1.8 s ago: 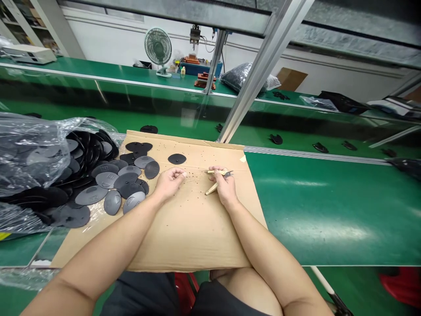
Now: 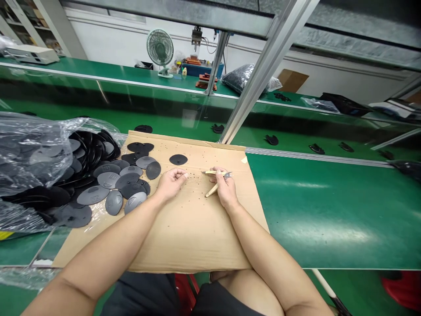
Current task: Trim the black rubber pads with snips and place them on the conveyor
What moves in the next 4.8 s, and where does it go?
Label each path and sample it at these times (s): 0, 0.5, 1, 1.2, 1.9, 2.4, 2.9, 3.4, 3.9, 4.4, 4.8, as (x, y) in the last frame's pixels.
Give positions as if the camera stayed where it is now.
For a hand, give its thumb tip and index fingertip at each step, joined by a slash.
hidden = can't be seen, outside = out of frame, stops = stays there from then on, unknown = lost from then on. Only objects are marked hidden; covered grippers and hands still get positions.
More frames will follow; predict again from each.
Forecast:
cream-handled snips: (220, 177) (219, 178) (220, 178) (219, 178) (219, 179) (220, 179) (221, 179) (227, 182) (213, 183) (190, 182) (191, 182)
black rubber pad with strap: (217, 129) (217, 129) (217, 129) (217, 129) (217, 129) (217, 129) (204, 141) (182, 163) (169, 177) (167, 176) (171, 177)
left hand: (190, 175)/(186, 175) (190, 175)/(186, 175) (190, 175)/(186, 175) (190, 175)/(186, 175) (186, 147)/(184, 149) (212, 127)/(208, 126) unknown
right hand: (218, 170)/(213, 169) (218, 170)/(213, 170) (217, 170)/(213, 170) (217, 170)/(212, 170) (218, 170)/(211, 170) (218, 170)/(210, 172) (219, 171)/(211, 175) (217, 174)/(219, 177) (202, 178)/(208, 174) (188, 185)/(190, 172) (188, 185)/(190, 176)

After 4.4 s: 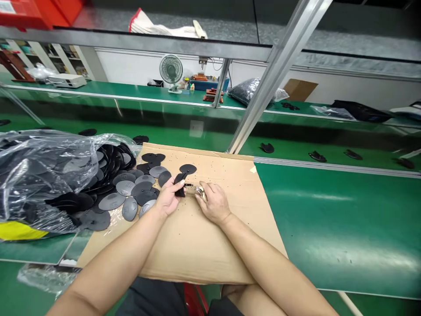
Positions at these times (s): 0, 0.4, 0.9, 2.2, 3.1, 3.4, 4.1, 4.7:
cream-handled snips: (200, 191) (201, 191) (200, 192) (195, 195) (193, 202) (200, 194) (197, 166) (213, 184)
black rubber pad with strap: (180, 185) (183, 186) (182, 187) (179, 190) (186, 196) (185, 190) (177, 174) (181, 181)
flat black oval pad: (188, 169) (188, 169) (188, 169) (188, 169) (188, 169) (188, 169) (193, 168) (194, 183)
left hand: (186, 182)/(182, 178) (188, 184)/(183, 179) (188, 184)/(183, 179) (184, 182)/(186, 177) (191, 184)/(192, 184) (188, 179)/(187, 177) (181, 176)/(175, 174) (193, 185)/(186, 179)
right hand: (198, 194)/(200, 182) (198, 194)/(200, 186) (201, 195)/(199, 187) (199, 200)/(195, 190) (201, 206)/(196, 200) (203, 198)/(198, 192) (195, 169)/(194, 167) (202, 180)/(202, 181)

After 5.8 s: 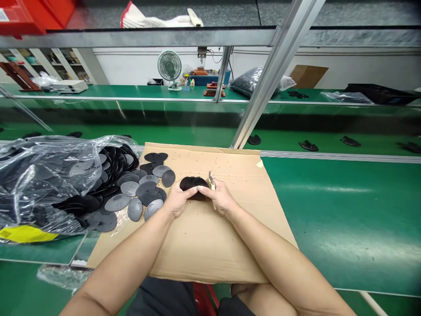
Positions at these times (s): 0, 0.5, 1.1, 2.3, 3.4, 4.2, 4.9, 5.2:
cream-handled snips: (212, 182) (207, 187) (206, 194) (237, 175) (270, 139) (215, 207) (207, 191) (205, 193)
black rubber pad with strap: (190, 185) (190, 182) (196, 182) (171, 139) stops
flat black oval pad: (199, 188) (191, 183) (196, 182) hidden hidden hidden hidden hidden
black rubber pad with strap: (254, 140) (254, 140) (254, 140) (254, 140) hidden (190, 220) (182, 185) (187, 185)
left hand: (199, 188)/(197, 180) (193, 181)/(191, 175) (195, 182)/(196, 183) (204, 182)/(203, 179) (201, 187)/(208, 183) (196, 200)/(205, 201) (187, 179)/(183, 183) (190, 180)/(185, 184)
right hand: (198, 188)/(205, 187) (197, 188)/(196, 183) (200, 191)/(196, 187) (230, 169)/(230, 168) (256, 137)/(255, 137) (203, 210)/(204, 206) (205, 193)/(203, 186) (204, 194)/(202, 187)

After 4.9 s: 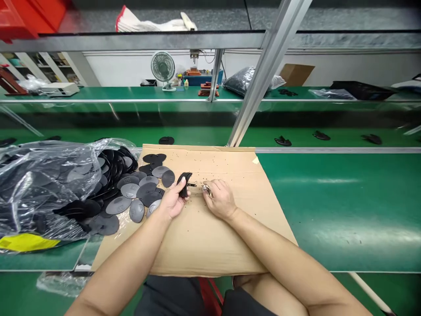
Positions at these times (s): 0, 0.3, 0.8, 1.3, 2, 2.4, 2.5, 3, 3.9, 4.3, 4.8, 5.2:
cream-handled snips: (207, 189) (205, 190) (205, 191) (205, 190) (206, 189) (206, 190) (207, 187) (208, 189) (197, 197) (196, 197) (194, 195) (198, 187)
black rubber pad with strap: (184, 184) (186, 184) (187, 185) (188, 186) (187, 185) (186, 184) (183, 181) (187, 183) (188, 191) (188, 192) (187, 190) (162, 176)
left hand: (187, 178)/(183, 182) (190, 179)/(185, 183) (192, 180)/(186, 184) (192, 180)/(187, 184) (191, 179)/(187, 182) (189, 179)/(185, 181) (188, 179)/(181, 181) (188, 179)/(183, 175) (191, 183)/(191, 179) (192, 183)/(192, 179) (191, 182)/(190, 178) (157, 167)/(159, 166)
right hand: (205, 191)/(203, 184) (204, 192)/(202, 186) (204, 192)/(202, 187) (206, 191)/(203, 186) (206, 192)/(203, 188) (208, 191)/(203, 188) (208, 189)/(204, 187) (208, 191)/(203, 186) (199, 199)/(196, 196) (202, 198)/(199, 197) (202, 198)/(197, 196) (195, 189)/(195, 188)

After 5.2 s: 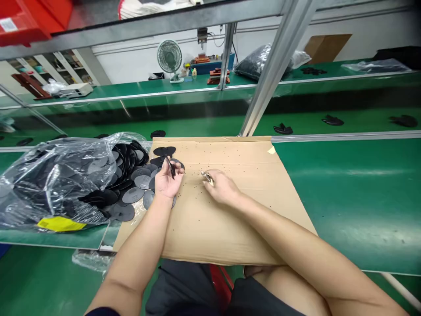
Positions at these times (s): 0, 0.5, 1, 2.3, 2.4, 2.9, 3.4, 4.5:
cream-handled snips: (208, 178) (198, 174) (189, 171) (181, 175) (180, 175) (234, 167) (221, 178) (221, 180)
black rubber pad with strap: (172, 168) (169, 168) (171, 164) (201, 187) (202, 188) (204, 180) (194, 171) (200, 177)
flat black oval pad: (179, 168) (181, 172) (183, 175) (171, 178) (171, 177) (218, 169) (206, 174) (208, 179)
left hand: (167, 159)/(169, 157) (166, 159)/(169, 155) (171, 164)/(169, 162) (197, 192)/(205, 188) (198, 193)/(206, 188) (202, 178)/(205, 179) (205, 177)/(200, 166) (207, 180)/(206, 175)
right hand: (206, 180)/(206, 179) (177, 174)/(174, 172) (191, 175)/(187, 172) (180, 176)/(177, 173) (182, 179)/(175, 175) (229, 172)/(226, 166) (213, 176)/(213, 168) (209, 181)/(210, 181)

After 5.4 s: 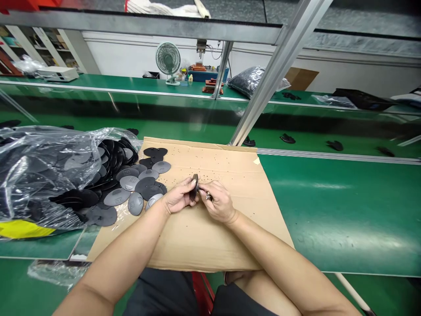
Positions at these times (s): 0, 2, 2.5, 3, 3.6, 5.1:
cream-handled snips: (209, 196) (220, 186) hidden hidden (230, 177) (209, 183)
black rubber pad with strap: (195, 186) (170, 134) stops
black rubber pad with strap: (249, 142) hidden hidden (267, 140) (227, 164) (196, 179)
left hand: (197, 181)/(200, 180) (267, 154)/(262, 145) unknown
right hand: (202, 193)/(195, 187) (214, 187)/(217, 184) unknown

